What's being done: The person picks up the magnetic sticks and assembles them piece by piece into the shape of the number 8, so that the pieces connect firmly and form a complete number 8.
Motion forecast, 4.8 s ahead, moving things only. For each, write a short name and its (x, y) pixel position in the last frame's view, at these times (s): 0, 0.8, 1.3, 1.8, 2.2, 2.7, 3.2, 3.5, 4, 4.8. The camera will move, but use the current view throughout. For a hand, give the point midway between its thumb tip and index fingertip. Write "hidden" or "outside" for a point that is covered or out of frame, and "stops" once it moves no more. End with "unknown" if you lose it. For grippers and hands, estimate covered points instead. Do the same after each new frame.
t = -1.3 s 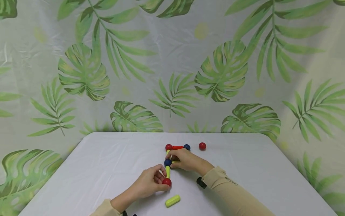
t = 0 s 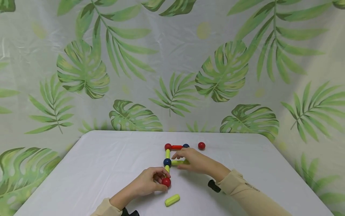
yellow-green magnetic stick: (172, 200) (172, 200) (172, 200) (173, 200) (175, 198) (180, 189) (179, 185) stops
right hand: (177, 163) (182, 190) (178, 198) (179, 200) (182, 197) (186, 189) (185, 186) (185, 185) (184, 184) (189, 177)

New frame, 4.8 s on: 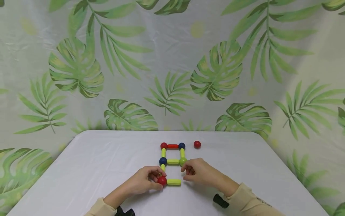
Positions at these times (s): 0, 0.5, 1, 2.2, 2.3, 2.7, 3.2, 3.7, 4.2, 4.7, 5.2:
red magnetic ball: (197, 144) (197, 144) (197, 144) (196, 144) (196, 144) (196, 145) (199, 146) (200, 151) (199, 156) (199, 160) (197, 167)
right hand: (185, 175) (194, 156) (197, 144) (196, 144) (196, 144) (197, 144) (199, 146) (200, 151) (199, 156) (199, 161) (197, 167)

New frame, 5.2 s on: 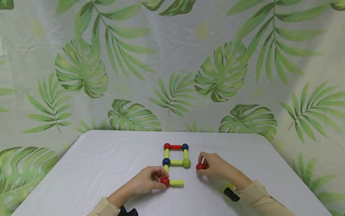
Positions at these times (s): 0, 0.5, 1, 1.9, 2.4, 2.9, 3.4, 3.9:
red magnetic ball: (201, 168) (196, 178) (191, 183) stops
left hand: (170, 181) (170, 181) (170, 180) (170, 181) (169, 170) (170, 164) stops
right hand: (200, 168) (195, 178) (191, 183) (188, 184) (190, 183) (219, 181) (231, 187) (227, 188)

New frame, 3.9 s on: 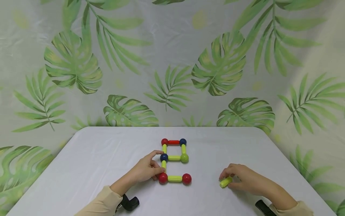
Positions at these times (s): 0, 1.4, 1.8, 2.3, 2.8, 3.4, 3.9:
yellow-green magnetic stick: (226, 182) (208, 166) (197, 164) (189, 166) (185, 166) stops
right hand: (225, 183) (209, 164) (199, 163) (191, 165) (188, 165) stops

